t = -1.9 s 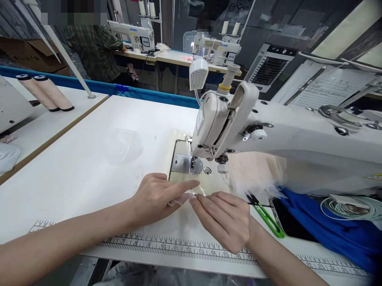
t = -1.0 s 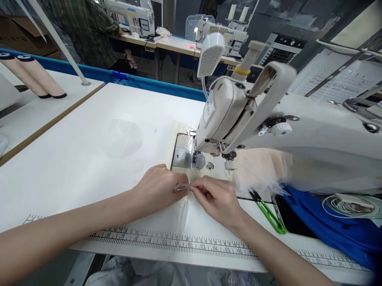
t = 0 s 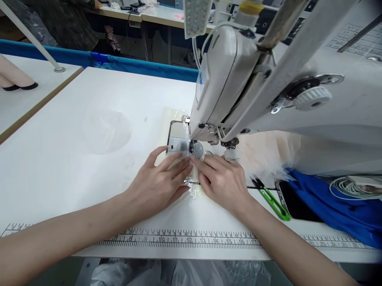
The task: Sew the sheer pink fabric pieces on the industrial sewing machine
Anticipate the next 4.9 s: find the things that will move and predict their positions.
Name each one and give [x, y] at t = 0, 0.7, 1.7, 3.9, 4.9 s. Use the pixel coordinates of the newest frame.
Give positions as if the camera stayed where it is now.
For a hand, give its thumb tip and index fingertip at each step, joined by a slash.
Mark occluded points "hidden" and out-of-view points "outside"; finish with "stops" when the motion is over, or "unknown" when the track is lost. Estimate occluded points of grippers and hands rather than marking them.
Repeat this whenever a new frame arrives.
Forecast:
sheer pink fabric piece: [187, 175] [190, 168] [189, 165] stops
left hand: [188, 181]/[195, 166] [192, 178]/[194, 161] [191, 174]/[194, 159] [192, 192]/[195, 165] [192, 192]/[195, 165]
right hand: [204, 167]/[192, 160] [205, 164]/[195, 154] [207, 161]/[198, 155] unknown

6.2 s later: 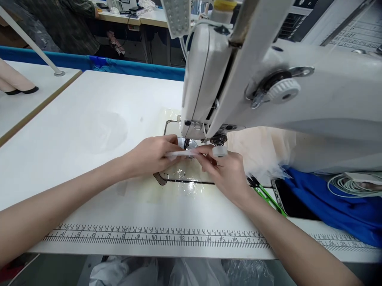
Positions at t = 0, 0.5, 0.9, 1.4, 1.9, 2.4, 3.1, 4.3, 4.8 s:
sheer pink fabric piece: [185, 159] [181, 168] [181, 159] [183, 158] [183, 155] stops
left hand: [185, 156]/[184, 159] [179, 169]/[188, 165] [173, 173]/[188, 167] [171, 172]/[188, 166] [174, 167]/[188, 161] [176, 164]/[186, 158] [175, 159]/[185, 152] [167, 151]/[181, 149] [169, 153]/[184, 152]
right hand: [198, 153]/[192, 152] [195, 167]/[191, 172] [196, 172]/[190, 174] [202, 171]/[190, 166] [203, 168]/[190, 161] [192, 167]/[188, 159] [192, 163]/[190, 154] [196, 169]/[180, 169] [204, 170]/[188, 172]

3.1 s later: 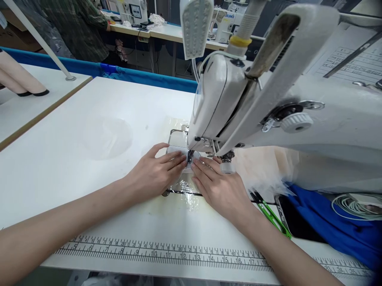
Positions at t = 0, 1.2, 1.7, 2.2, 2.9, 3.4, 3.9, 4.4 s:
left hand: [178, 169]/[189, 163] [171, 162]/[184, 159] [172, 163]/[187, 163] [176, 169]/[190, 168] [177, 173]/[190, 166] stops
right hand: [195, 174]/[193, 164] [200, 181]/[183, 181] [208, 183]/[191, 184] [199, 172]/[195, 161] [197, 170]/[193, 159] [193, 179]/[193, 168] [195, 182]/[190, 177] [194, 180]/[191, 175]

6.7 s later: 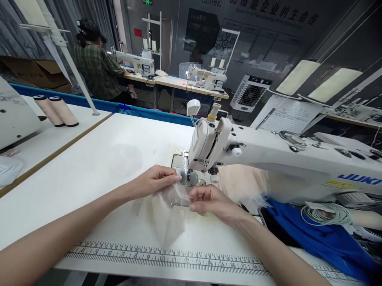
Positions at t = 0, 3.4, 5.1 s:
sheer pink fabric piece: [174, 203] [103, 214] [122, 158]
left hand: [182, 177]/[166, 188] [68, 199]/[70, 211] unknown

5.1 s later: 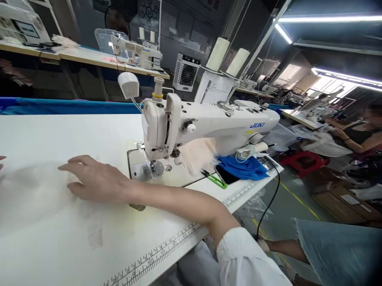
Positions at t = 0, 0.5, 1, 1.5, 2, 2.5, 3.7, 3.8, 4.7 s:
sheer pink fabric piece: [33, 191] [42, 202] stops
sheer pink fabric piece: hidden [198, 155] [199, 154] [232, 211] [182, 221] [159, 222] [158, 208] stops
right hand: [69, 187]/[58, 172] [213, 159]/[209, 155] [219, 148]/[211, 144] [215, 193]/[230, 193] [170, 198]/[188, 201] [159, 204]/[164, 207] [165, 188]/[160, 188] [164, 189]/[159, 186] [167, 189]/[159, 191]

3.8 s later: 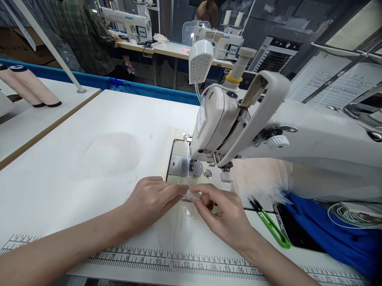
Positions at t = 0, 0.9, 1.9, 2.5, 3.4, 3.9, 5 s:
sheer pink fabric piece: [182, 214] [180, 217] [176, 230] [185, 198] [189, 185] [190, 186] [192, 190]
left hand: [182, 191]/[186, 188] [183, 194]/[188, 191] [187, 208]/[181, 215] [186, 198]/[191, 191] [188, 186]/[193, 175] [189, 185]/[195, 174] [181, 194]/[177, 202]
right hand: [196, 197]/[191, 192] [199, 200]/[189, 198] [195, 206]/[194, 215] [196, 179]/[194, 183] [198, 181]/[197, 170] [199, 180]/[197, 170] [209, 197]/[208, 205]

